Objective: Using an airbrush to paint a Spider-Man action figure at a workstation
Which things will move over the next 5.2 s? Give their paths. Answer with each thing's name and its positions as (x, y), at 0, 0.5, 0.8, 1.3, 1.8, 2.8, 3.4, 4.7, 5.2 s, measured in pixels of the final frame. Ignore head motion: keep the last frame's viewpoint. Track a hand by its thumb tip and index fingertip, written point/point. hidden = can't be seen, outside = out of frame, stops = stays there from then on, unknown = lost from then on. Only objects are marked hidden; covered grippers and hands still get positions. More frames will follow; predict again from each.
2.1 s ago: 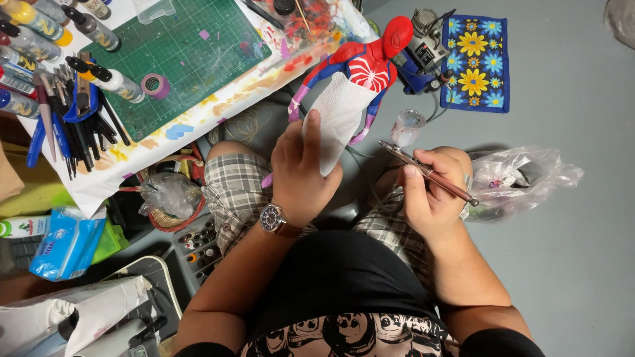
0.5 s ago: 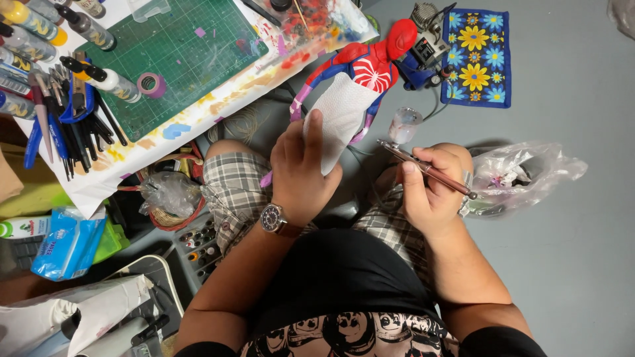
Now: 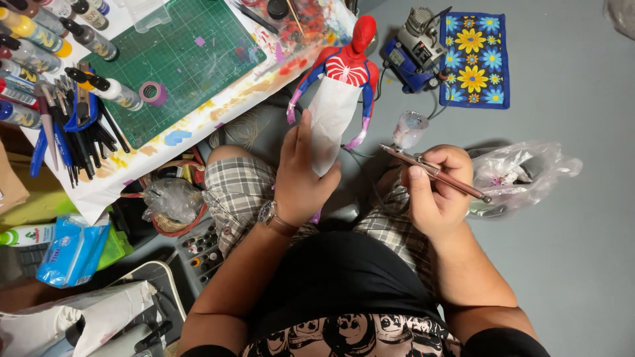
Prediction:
Spider-Man action figure: (340, 89) (336, 87) (335, 91) (334, 93) (334, 94) (335, 96) (348, 108) (357, 117) (351, 116)
white paper towel: (330, 121) (329, 121) (328, 124) (328, 126) (328, 126) (328, 135) (348, 148) (355, 162) (351, 161)
airbrush with paint cup: (432, 171) (432, 172) (437, 175) (422, 171) (425, 168) (425, 171) (431, 178) (411, 174) (416, 178)
left hand: (334, 162)/(303, 111) (336, 165)/(302, 108) (338, 166)/(309, 107) (335, 167)/(308, 112) (336, 168)/(308, 113) (334, 165)/(310, 112) (336, 171)/(328, 127) (332, 172)/(346, 148) (329, 173)/(344, 145)
right hand: (418, 167)/(430, 155) (415, 168)/(426, 160) (422, 170)/(430, 152) (407, 165)/(415, 149) (410, 165)/(419, 151) (407, 167)/(423, 156) (412, 172)/(422, 155) (395, 172)/(403, 158) (401, 176)/(410, 161)

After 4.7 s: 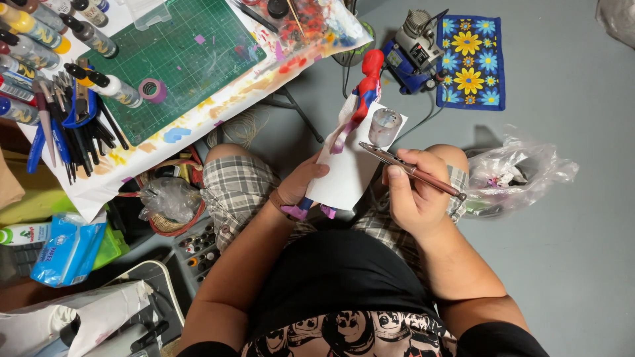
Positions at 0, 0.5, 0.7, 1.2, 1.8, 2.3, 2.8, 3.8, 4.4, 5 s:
Spider-Man action figure: (355, 115) (350, 113) (341, 109) (335, 112) (337, 99) (333, 96) (335, 99) (312, 80) (323, 73) (318, 70)
white paper towel: (353, 159) (350, 157) (348, 149) (343, 151) (328, 136) (325, 125) (326, 127) (321, 112) (331, 119) (326, 117)
airbrush with paint cup: (409, 169) (414, 173) (429, 180) (430, 180) (449, 166) (460, 159) (455, 158) (388, 164) (402, 162) (401, 159)
left hand: (330, 169)/(345, 145) (327, 169)/(343, 142) (321, 168)/(334, 142) (314, 173)/(331, 145) (333, 171)/(314, 111) (333, 168)/(301, 115) (334, 166)/(299, 118) (357, 146)/(288, 102) (312, 140)/(309, 110) (309, 136)/(306, 108)
right hand: (393, 167)/(401, 153) (399, 171)/(407, 156) (419, 176)/(429, 170) (416, 177)/(428, 171) (436, 163)/(438, 164) (433, 158)/(453, 156) (423, 158)/(448, 154) (350, 175)/(381, 167) (361, 175)/(396, 164) (362, 178)/(399, 158)

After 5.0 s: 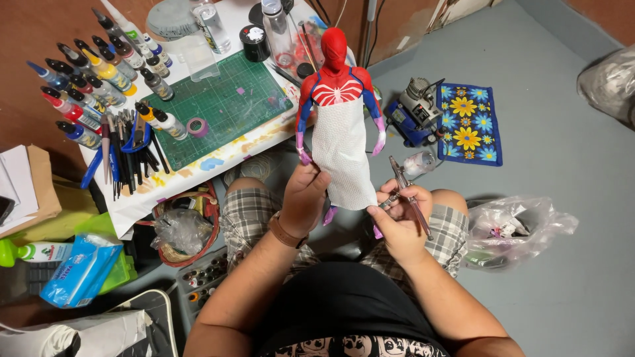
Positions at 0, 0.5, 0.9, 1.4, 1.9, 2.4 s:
Spider-Man action figure: (339, 117) (337, 120) (341, 119) (349, 119) (343, 120) (360, 154)
white paper towel: (343, 155) (338, 162) (344, 163) (355, 163) (354, 167) (361, 182)
airbrush with paint cup: (407, 193) (408, 194) (411, 192) (417, 188) (407, 185) (435, 176)
left hand: (328, 170)/(327, 147) (329, 174)/(335, 154) (330, 173)/(338, 157) (333, 182)/(337, 162) (327, 186)/(333, 179) (341, 193)/(345, 176)
right hand: (372, 209)/(406, 193) (373, 210)/(407, 190) (377, 210)/(409, 189) (383, 205)/(412, 180) (388, 210)/(406, 178) (428, 177)/(425, 174)

